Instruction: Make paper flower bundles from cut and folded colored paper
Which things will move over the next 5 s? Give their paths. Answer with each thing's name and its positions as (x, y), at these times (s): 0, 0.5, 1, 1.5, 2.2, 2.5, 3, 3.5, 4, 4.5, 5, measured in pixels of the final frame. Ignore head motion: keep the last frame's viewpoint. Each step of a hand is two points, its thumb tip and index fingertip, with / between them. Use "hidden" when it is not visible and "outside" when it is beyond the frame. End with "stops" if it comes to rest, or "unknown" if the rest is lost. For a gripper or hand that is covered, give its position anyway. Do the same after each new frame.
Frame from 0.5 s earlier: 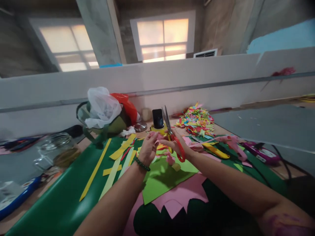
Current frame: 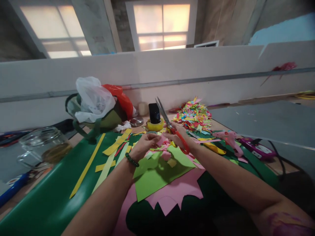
red and yellow scissors: (172, 130) (173, 137) (172, 138) (171, 137) (176, 127) (173, 130) (172, 130) (177, 145) (178, 152) stops
small pink paper piece: (160, 139) (137, 123) (140, 124) (143, 125) (164, 140) (164, 143) (164, 140) (156, 135) (162, 139) stops
left hand: (164, 138)/(162, 139) (137, 122)/(137, 122) (141, 123)/(141, 122) (145, 125)/(145, 126) (166, 139)/(162, 143) (167, 141)/(165, 143) (166, 142)/(162, 143) (159, 137)/(154, 137) (165, 140)/(162, 143) (167, 143)/(165, 145) (164, 142)/(163, 143)
right hand: (161, 133)/(162, 127) (176, 125)/(164, 142) (176, 126)/(163, 145) (175, 125)/(162, 146) (162, 136)/(167, 127) (162, 139)/(165, 129) (164, 137)/(165, 130) (182, 150)/(175, 145) (171, 139)/(177, 142) (166, 137)/(169, 138) (165, 140)/(165, 137)

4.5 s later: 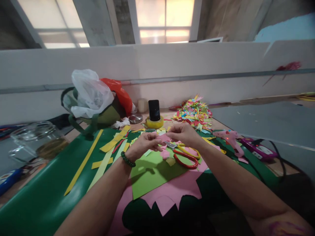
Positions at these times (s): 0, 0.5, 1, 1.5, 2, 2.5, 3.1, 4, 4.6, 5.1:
small pink paper piece: (164, 138) (163, 138) (163, 139) (158, 138) (161, 140) (161, 140) (161, 140) (163, 140) (163, 136) (161, 136)
left hand: (166, 141)/(164, 143) (164, 141)/(163, 142) (162, 140)/(160, 143) (162, 141)/(158, 146) (165, 142)/(156, 148) (166, 142)/(158, 147) (167, 143)/(161, 149) (166, 138)/(161, 142) (165, 133)/(162, 136) (163, 132)/(160, 134)
right hand: (165, 135)/(169, 137) (165, 138)/(164, 136) (164, 137)/(162, 135) (165, 140)/(159, 143) (164, 142)/(161, 140) (161, 138)/(163, 139) (159, 144)/(163, 143) (163, 136)/(171, 142) (165, 132)/(172, 139) (168, 133)/(173, 140)

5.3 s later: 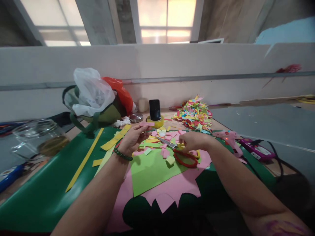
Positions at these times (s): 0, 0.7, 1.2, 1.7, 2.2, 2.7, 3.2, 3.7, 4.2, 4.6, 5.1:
red and yellow scissors: (177, 149) (179, 120) (175, 125) (171, 131) (166, 138) (167, 138) (168, 139) (178, 136) (180, 149) (184, 150) (184, 150)
small pink paper piece: (150, 125) (143, 120) (139, 119) (140, 121) (140, 123) (140, 123) (140, 124) (141, 123) (151, 131) (162, 138) (164, 139)
left hand: (150, 126)/(150, 125) (142, 122)/(142, 121) (140, 120)/(140, 121) (147, 122)/(144, 124) (148, 122)/(145, 126) (149, 123)/(146, 126) (149, 124)/(146, 127) (148, 124)/(147, 126) (154, 130)/(151, 133) (163, 143)/(163, 147) (169, 146)/(165, 150)
right hand: (184, 150)/(182, 146) (177, 130)/(175, 118) unknown

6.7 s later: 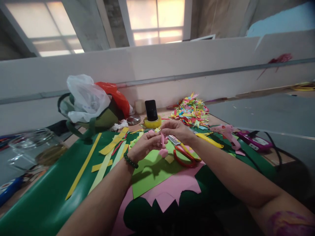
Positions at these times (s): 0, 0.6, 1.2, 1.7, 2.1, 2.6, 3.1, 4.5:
small pink paper piece: (163, 140) (163, 140) (160, 138) (161, 138) (160, 140) (158, 135) (163, 162) hidden
green paper flower with ribbon tails: (140, 145) (140, 145) (140, 145) (140, 145) (140, 145) (140, 145) (140, 145) (151, 124)
left hand: (165, 137)/(165, 140) (166, 140)/(165, 141) (161, 137)/(158, 137) (164, 140)/(161, 141) (162, 137)/(159, 139) (163, 137)/(157, 140) (134, 137)/(127, 139) (158, 130)/(157, 128)
right hand: (161, 132)/(161, 130) (160, 132)/(161, 131) (160, 133)/(161, 127) (162, 135)/(160, 129) (162, 140)/(159, 132) (158, 137)/(161, 131) (161, 161)/(157, 157) (156, 131)/(158, 124)

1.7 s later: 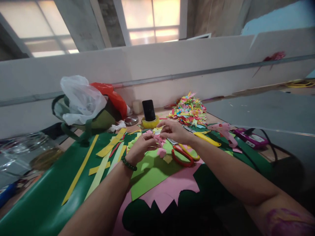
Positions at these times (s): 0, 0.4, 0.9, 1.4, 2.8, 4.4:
small pink paper piece: (158, 139) (158, 140) (156, 135) (162, 163) hidden hidden
green paper flower with ribbon tails: hidden hidden hidden (138, 145) (149, 125) (156, 132)
pink hot glue gun: (224, 130) (224, 130) (224, 130) (224, 130) (224, 130) (211, 135)
left hand: (162, 140)/(159, 141) (160, 137)/(157, 139) (161, 138)/(155, 141) (132, 138)/(125, 140) (156, 131)/(154, 129) (160, 135)/(161, 135)
right hand: (160, 135)/(158, 129) (160, 141)/(157, 132) (156, 137)/(158, 131) (159, 162)/(155, 158) (153, 131)/(156, 124) (199, 138)/(194, 138)

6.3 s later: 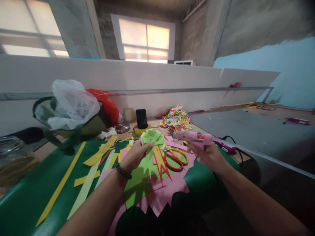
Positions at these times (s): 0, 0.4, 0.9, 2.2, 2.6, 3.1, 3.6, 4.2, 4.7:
green paper flower with ribbon tails: (153, 139) (139, 130) (131, 128) (141, 132) (147, 135) (148, 136) (146, 133) (148, 133) (149, 134)
pink hot glue gun: (196, 139) (210, 132) (208, 141) stops
left hand: (158, 143)/(151, 147) (145, 137)/(143, 134) (135, 133)/(132, 129) (142, 141)/(142, 140) (147, 145)/(144, 147) (149, 146)/(143, 148) (149, 141)/(151, 137) (152, 142)/(152, 140) (152, 143)/(152, 143)
right hand: (187, 145)/(187, 152) (203, 133)/(211, 142) unknown

